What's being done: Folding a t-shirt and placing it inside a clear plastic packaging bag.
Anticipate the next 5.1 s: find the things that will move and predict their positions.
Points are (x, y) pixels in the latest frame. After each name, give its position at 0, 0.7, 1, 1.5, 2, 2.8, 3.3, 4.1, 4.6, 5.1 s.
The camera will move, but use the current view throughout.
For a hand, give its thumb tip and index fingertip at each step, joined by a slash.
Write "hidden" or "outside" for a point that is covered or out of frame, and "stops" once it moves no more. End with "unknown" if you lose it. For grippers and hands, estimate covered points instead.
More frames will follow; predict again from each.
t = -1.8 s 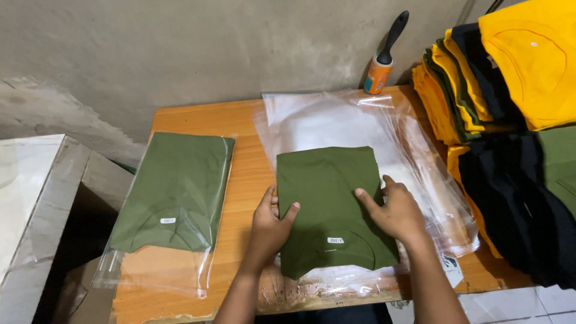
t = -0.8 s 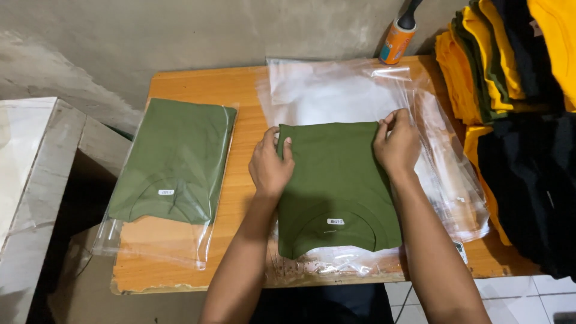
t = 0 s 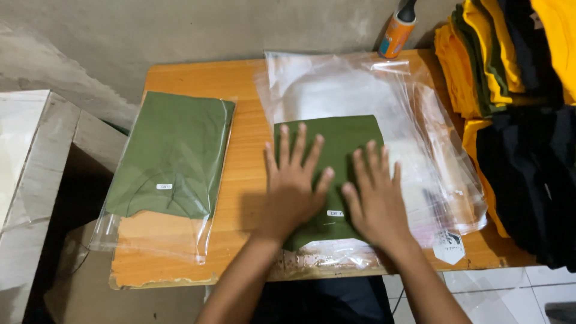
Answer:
olive green t-shirt: (331, 180) (332, 183) (329, 184) (337, 186) (343, 197) (360, 205) (359, 207) (324, 205) (372, 247) (430, 243)
left hand: (325, 169)/(314, 138) (307, 209)/(283, 185) (306, 192)/(284, 174) (313, 188)/(291, 139) (321, 191)/(312, 155) (369, 218)/(359, 157) (398, 214)/(370, 167) (319, 153)/(313, 127) (367, 198)/(362, 175) (338, 202)/(324, 156)
right hand: (349, 181)/(363, 151) (364, 186)/(392, 174) (360, 185)/(380, 179) (376, 174)/(380, 145) (374, 190)/(383, 147) (358, 200)/(369, 153) (365, 226)/(366, 177) (350, 261)/(336, 229) (369, 254)/(362, 221) (440, 236)/(437, 214)

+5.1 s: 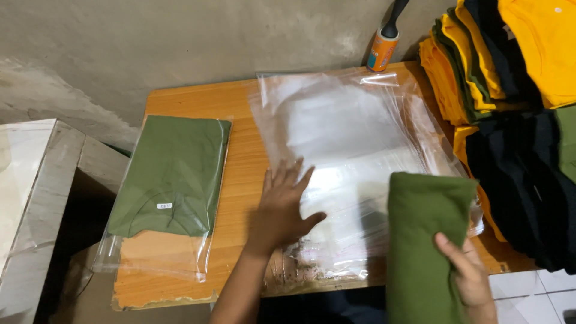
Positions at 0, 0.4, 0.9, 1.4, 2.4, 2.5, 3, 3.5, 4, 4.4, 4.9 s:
olive green t-shirt: (427, 250) (437, 248) (430, 252) (416, 254) (449, 259) (445, 256) (418, 257) (376, 257) (367, 239) (361, 217) (374, 188)
clear plastic packaging bag: (335, 225) (337, 222) (335, 216) (333, 221) (341, 214) (340, 214) (333, 219) (336, 205) (354, 188) (358, 197) (378, 192)
left hand: (332, 213)/(317, 169) (328, 228)/(329, 222) (312, 164)/(318, 162) (283, 122)/(287, 119) (344, 206)/(343, 196) (354, 215)/(343, 192) (336, 187)/(338, 186) (346, 190)/(348, 185) (341, 180)/(294, 154) (353, 197)/(310, 161) (381, 278)/(360, 219)
right hand: (436, 243)/(432, 221) (454, 235)/(448, 217) (442, 240)/(435, 221) (427, 244)/(419, 229) (463, 248)/(459, 229) (462, 246)/(456, 227) (429, 239)/(420, 223) (380, 236)/(369, 220) (374, 209)/(366, 197) (369, 183)/(366, 176) (386, 162)/(377, 149)

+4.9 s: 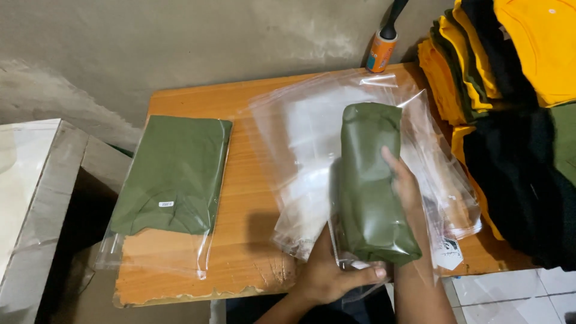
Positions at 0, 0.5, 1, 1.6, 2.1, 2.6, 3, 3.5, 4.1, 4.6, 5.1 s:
olive green t-shirt: (373, 184) (384, 202) (356, 197) (347, 204) (349, 203) (344, 203) (339, 202) (336, 191) (316, 175) (344, 172) (344, 179)
clear plastic packaging bag: (378, 187) (390, 193) (368, 200) (350, 208) (349, 208) (347, 208) (344, 209) (344, 205) (329, 189) (356, 187) (355, 193)
left hand: (380, 268)/(359, 213) (336, 192)/(340, 191) (296, 148)/(323, 143) (292, 149)/(310, 158) (281, 154)/(299, 149) (278, 157)/(290, 139) (275, 168)/(278, 142) (291, 168)/(303, 135) (281, 161)/(296, 137) (252, 144)/(272, 134) (275, 143)/(267, 134)
right hand: (385, 158)/(377, 146) (401, 168)/(390, 157) (346, 171)/(347, 150) (328, 222)/(331, 190) (310, 186)/(310, 156) (295, 191)/(290, 158) (284, 182)/(278, 153) (281, 173)/(286, 137) (300, 220)/(323, 157) (325, 227)/(362, 161) (347, 265)/(389, 203)

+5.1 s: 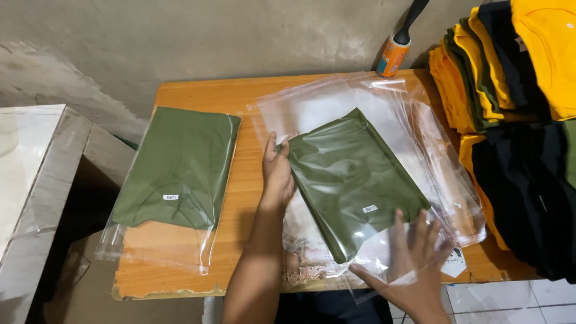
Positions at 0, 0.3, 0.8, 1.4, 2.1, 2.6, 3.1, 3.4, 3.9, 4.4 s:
olive green t-shirt: (353, 184) (354, 184) (341, 184) (349, 181) (355, 180) (358, 182) (359, 179) (370, 150) (346, 190) (194, 173)
clear plastic packaging bag: (362, 198) (363, 199) (348, 200) (357, 198) (362, 195) (366, 196) (366, 194) (373, 171) (380, 168) (187, 195)
left hand: (285, 143)/(276, 134) (298, 140)/(265, 117) (338, 178)/(317, 146) (355, 207)/(341, 170) (328, 270)/(344, 253) (343, 261)/(346, 260) (346, 262)/(349, 259) (317, 187)/(326, 187) (273, 77)/(272, 68) outside
right hand: (353, 270)/(399, 210) (427, 272)/(422, 268) (332, 136)/(343, 112) (386, 180)/(385, 150) (445, 212)/(432, 193) (433, 219)/(429, 208) (438, 203)/(437, 193) (456, 145)/(456, 141) (470, 188)/(456, 112) (248, 154)/(245, 133)

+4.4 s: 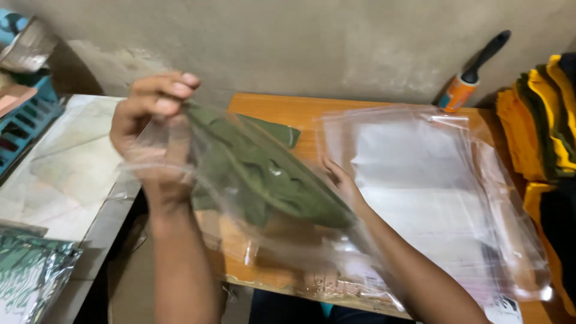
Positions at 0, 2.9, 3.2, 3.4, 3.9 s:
olive green t-shirt: (265, 171) (248, 171) stops
clear plastic packaging bag: (256, 189) (240, 186) stops
olive green t-shirt: hidden hidden hidden (528, 252) (411, 230)
left hand: (173, 122)/(165, 116) (436, 228)/(446, 208) (529, 269)/(515, 177) (434, 252)/(435, 231) (381, 226)/(376, 216)

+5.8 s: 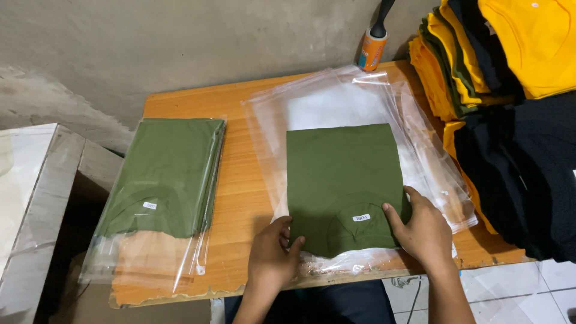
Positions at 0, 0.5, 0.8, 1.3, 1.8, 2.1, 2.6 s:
olive green t-shirt: (346, 189) (347, 186) (343, 196) (323, 171) (203, 191) (226, 180) (225, 182)
left hand: (300, 240)/(291, 220) (362, 261)/(340, 192) (341, 149)/(297, 100) (272, 90)/(276, 66) unknown
right hand: (388, 206)/(405, 189) (386, 168)/(388, 149) (336, 154)/(337, 93) (370, 184)/(397, 156) (415, 136)/(400, 126) (340, 110)/(333, 98) (313, 149)/(335, 139)

